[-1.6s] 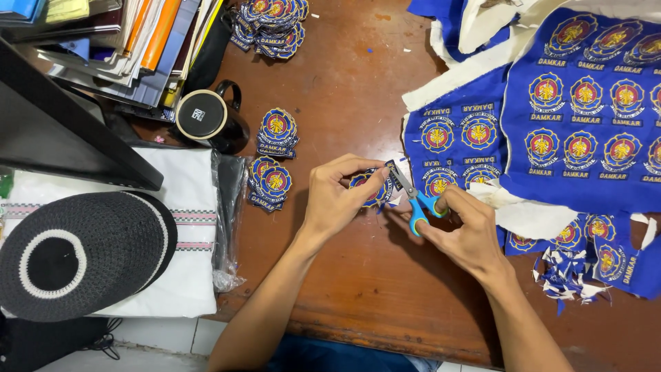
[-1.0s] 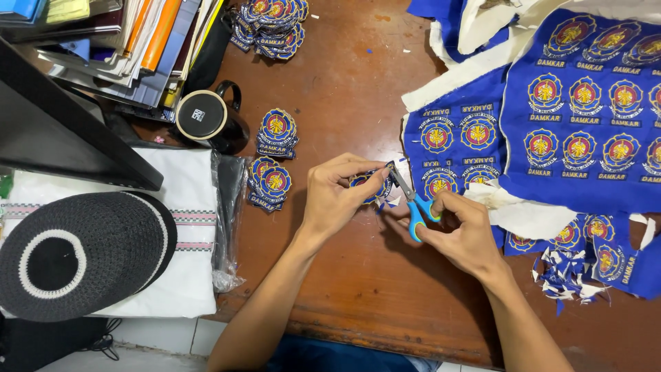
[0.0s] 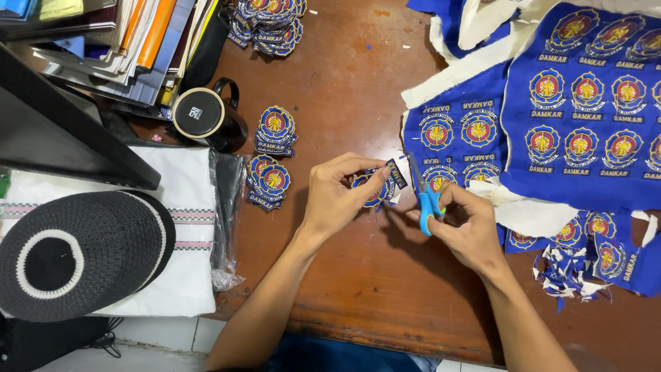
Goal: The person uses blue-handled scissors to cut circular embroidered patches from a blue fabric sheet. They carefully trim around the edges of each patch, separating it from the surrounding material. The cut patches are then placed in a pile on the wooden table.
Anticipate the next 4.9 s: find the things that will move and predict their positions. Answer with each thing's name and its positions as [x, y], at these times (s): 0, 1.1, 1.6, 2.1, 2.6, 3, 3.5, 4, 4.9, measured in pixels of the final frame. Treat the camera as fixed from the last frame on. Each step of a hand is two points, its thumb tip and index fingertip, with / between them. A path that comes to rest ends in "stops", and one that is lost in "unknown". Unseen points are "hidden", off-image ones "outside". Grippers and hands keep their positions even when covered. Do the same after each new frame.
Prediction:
blue-handled scissors: [423, 193] [450, 176] [445, 177] [451, 177] [452, 177] [451, 176] [448, 178] stops
embroidered DAMKAR patch: [378, 185] [425, 201] [425, 204] [428, 205] [420, 210] [426, 210] stops
left hand: [385, 173]/[388, 164] [429, 193]/[429, 191] [425, 194]/[426, 192] [428, 193]/[429, 187] [427, 197]/[430, 183] [430, 197]/[435, 189] [426, 196]/[432, 197] [424, 192]/[425, 194] [425, 193]/[425, 196]
right hand: [423, 218]/[436, 218] [429, 195]/[453, 199] [427, 198]/[451, 202] [430, 197]/[455, 200] [432, 197]/[457, 200] [430, 198]/[457, 202] [432, 202]/[452, 201] stops

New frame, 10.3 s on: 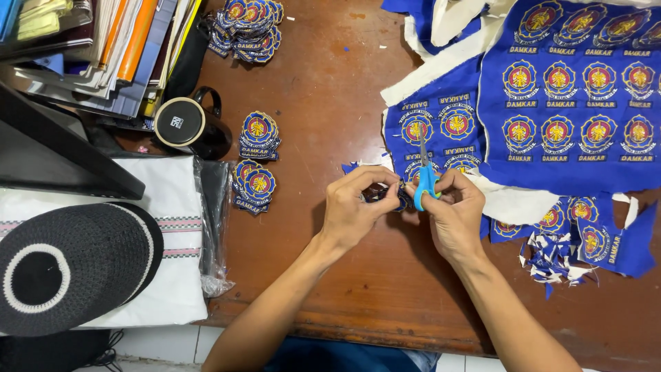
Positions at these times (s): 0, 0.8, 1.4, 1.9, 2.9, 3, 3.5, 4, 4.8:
blue-handled scissors: [426, 168] [406, 190] [397, 192] [395, 195] [397, 195] [398, 195] [398, 195] [396, 194] [425, 170]
embroidered DAMKAR patch: [398, 196] [377, 178] [367, 179] [363, 176] [364, 178] [364, 177] [355, 172] [352, 172] [381, 202]
left hand: [399, 184]/[397, 184] [373, 163]/[363, 144] [373, 163]/[367, 148] [370, 163]/[363, 148] [368, 162]/[367, 151] [368, 163]/[366, 149] [364, 163]/[368, 153] [360, 164]/[365, 154] [392, 190]/[392, 171]
right hand: [403, 188]/[429, 193] [397, 214]/[411, 226] [390, 215]/[406, 227] [390, 217]/[407, 230] [393, 217]/[406, 229] [392, 218]/[407, 229] [395, 221]/[414, 231] [393, 220]/[413, 230] [404, 192]/[430, 203]

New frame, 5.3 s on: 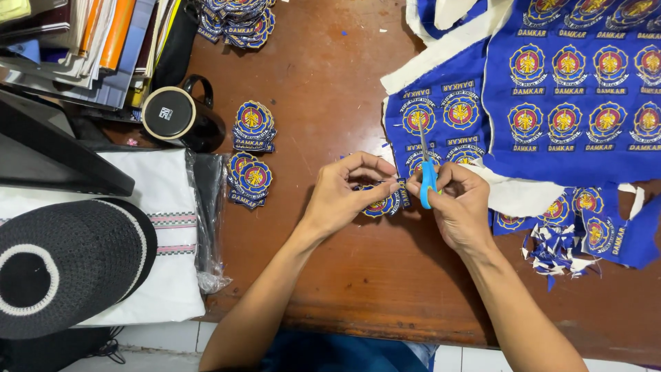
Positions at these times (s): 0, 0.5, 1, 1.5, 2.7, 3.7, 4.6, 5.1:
blue-handled scissors: [427, 164] [423, 166] [421, 169] [396, 189] [390, 188] [396, 189] stops
embroidered DAMKAR patch: [385, 199] [383, 199] [381, 199] [364, 173] stops
left hand: [395, 190]/[393, 169] [394, 193]/[394, 174] [393, 193]/[391, 176] [373, 161]/[368, 144] [366, 157]/[368, 144] stops
right hand: [406, 188]/[432, 195] [405, 193]/[430, 197] [403, 194]/[428, 197] [387, 217]/[403, 225] [386, 209]/[412, 213] [393, 213]/[405, 226] [416, 203]/[404, 234] [415, 202]/[404, 232]

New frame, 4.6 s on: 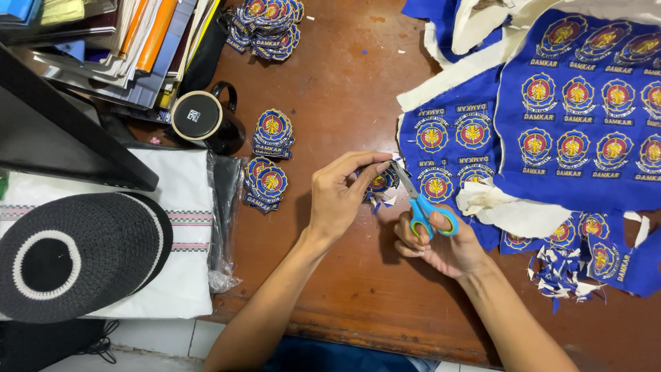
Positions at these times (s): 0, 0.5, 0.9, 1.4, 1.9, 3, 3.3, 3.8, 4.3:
blue-handled scissors: [418, 200] [417, 199] [418, 197] [416, 199] [414, 199] [451, 178] [451, 177] [449, 178] [442, 180]
embroidered DAMKAR patch: [381, 180] [381, 179] [381, 178] [381, 180] [378, 179] [399, 192] [416, 207] [427, 207] [424, 214]
left hand: [385, 164]/[389, 159] [385, 164]/[389, 159] [385, 164]/[387, 157] [386, 164]/[388, 157] [381, 163]/[386, 160] [404, 176]/[403, 168] [421, 190]/[419, 170] [421, 193]/[424, 190] [414, 195]/[416, 194]
right hand: [432, 215]/[418, 244] [430, 214]/[418, 242] [431, 214]/[417, 240] [428, 214]/[415, 241] [425, 215]/[414, 240] [423, 197]/[445, 211] [427, 193]/[453, 208] [432, 199]/[454, 211] [425, 206]/[444, 214]

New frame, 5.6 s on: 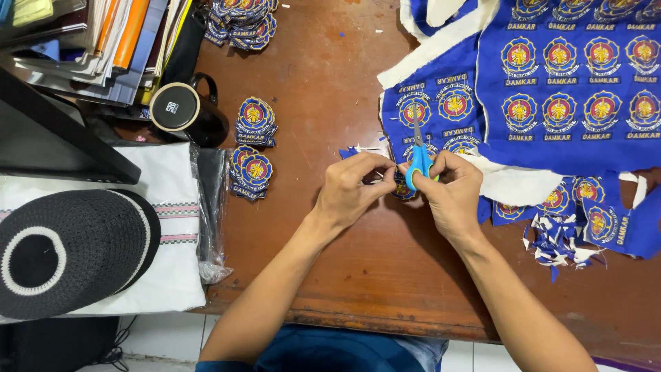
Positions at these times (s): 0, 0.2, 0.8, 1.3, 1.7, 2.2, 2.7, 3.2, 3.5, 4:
blue-handled scissors: [419, 149] [418, 148] [429, 144] [395, 165] [392, 165] stops
embroidered DAMKAR patch: [403, 183] [402, 182] [396, 174] [361, 165] [355, 166] [353, 170] [352, 168] [355, 165] [356, 162] [352, 155]
left hand: [394, 170]/[394, 167] [393, 168]/[391, 167] [393, 166]/[393, 159] [362, 145]/[357, 137] [360, 144]/[358, 137] [361, 146]/[357, 141] [359, 148]/[357, 143] [356, 142]/[354, 138] [356, 141]/[355, 137] [360, 144]/[359, 141]
right hand: [416, 172]/[431, 179] [410, 174]/[427, 181] [407, 165]/[432, 177] [397, 185]/[422, 183] [395, 185]/[422, 185] [393, 188]/[420, 186] [393, 188]/[422, 188] [379, 194]/[411, 196] [383, 190]/[412, 195] [388, 188]/[417, 191]

